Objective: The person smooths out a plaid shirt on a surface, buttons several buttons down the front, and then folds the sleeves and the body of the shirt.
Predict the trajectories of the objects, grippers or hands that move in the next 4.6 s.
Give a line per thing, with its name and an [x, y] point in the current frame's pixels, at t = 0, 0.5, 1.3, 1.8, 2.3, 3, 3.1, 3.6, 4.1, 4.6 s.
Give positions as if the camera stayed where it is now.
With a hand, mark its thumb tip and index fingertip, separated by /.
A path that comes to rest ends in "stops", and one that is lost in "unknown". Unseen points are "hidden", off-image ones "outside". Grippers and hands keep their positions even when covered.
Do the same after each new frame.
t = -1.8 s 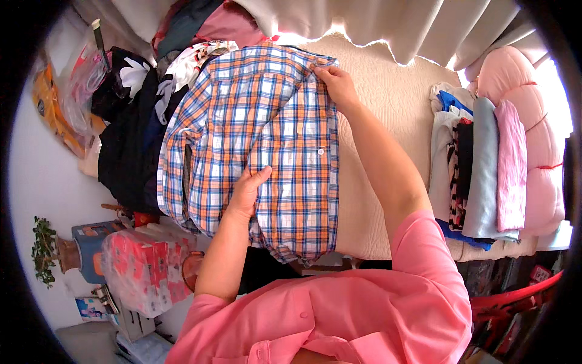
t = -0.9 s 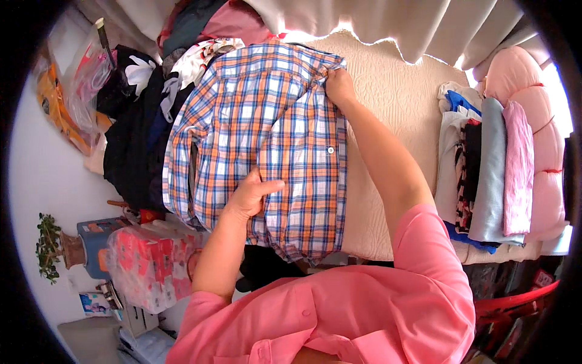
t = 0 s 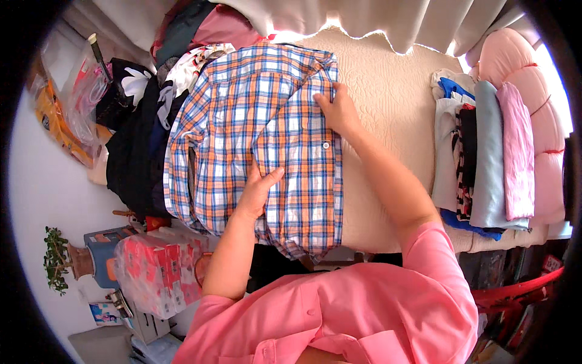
blue, orange and white plaid shirt: [271, 144] [269, 146] [259, 162] [258, 170] [259, 173] [241, 185] [237, 189] [250, 173] [240, 167] [246, 156]
left hand: [281, 167]/[269, 149] [284, 165]/[268, 146] [279, 230]/[255, 206] [184, 215]/[190, 210] [196, 232]/[225, 221] [95, 244]/[96, 239] [73, 224]/[76, 215] [70, 227]/[73, 223] [104, 231]/[106, 229] [176, 222]/[179, 219]
right hand: [317, 91]/[335, 85] [325, 105]/[338, 88] [294, 126]/[314, 93] [294, 125]/[313, 91] [291, 123]/[311, 89] [292, 123]/[313, 90] [294, 122]/[313, 91] [230, 129]/[223, 107] [216, 86]/[218, 65] [233, 59]/[232, 55]

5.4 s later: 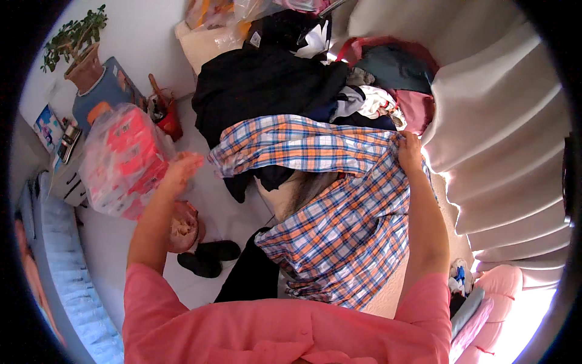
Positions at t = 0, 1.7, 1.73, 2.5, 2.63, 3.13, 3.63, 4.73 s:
blue, orange and white plaid shirt: [353, 205] [369, 211] [369, 213] [380, 244] [380, 245] [365, 236] [366, 260] [371, 240]
right hand: [401, 138]/[401, 131] [402, 135]/[400, 137] [401, 134]/[397, 136] [380, 281]/[388, 272] [418, 263]/[414, 257] [452, 264]/[446, 256] [484, 269]/[478, 262] [437, 195]/[437, 191]

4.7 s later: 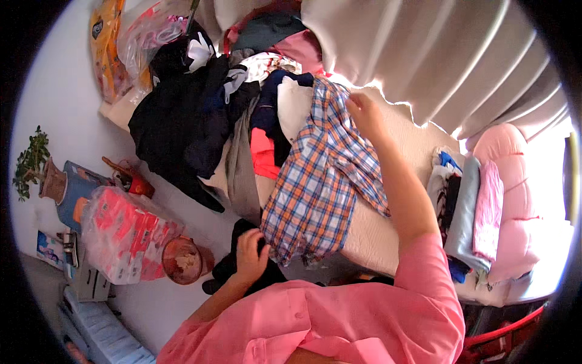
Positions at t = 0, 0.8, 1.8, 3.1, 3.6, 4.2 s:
blue, orange and white plaid shirt: [318, 173] [319, 173] [313, 186] [314, 192] [310, 185] [315, 177]
left hand: [269, 245]/[263, 234] [273, 245]/[269, 243] [263, 263]/[262, 255] [268, 274]/[257, 261] [264, 274]/[259, 267] [314, 114]/[326, 105]
right hand: [348, 99]/[351, 97] [326, 71]/[330, 76] [283, 264]/[290, 257] [286, 272]/[280, 281] [291, 268]/[288, 275] [417, 212]/[420, 205]

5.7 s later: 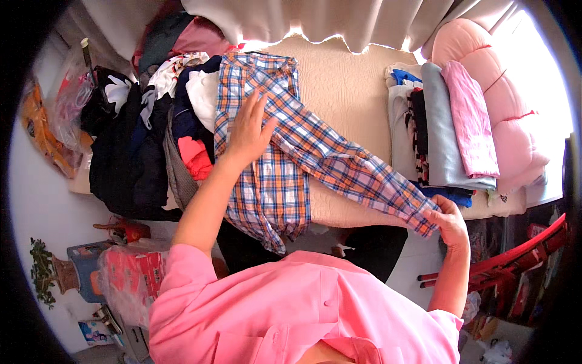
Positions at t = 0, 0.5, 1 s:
left hand: [274, 117]/[264, 93] [247, 104]/[260, 109] [267, 93]/[256, 93]
right hand: [425, 211]/[426, 208] [410, 289]/[404, 279] [236, 278]/[235, 267]

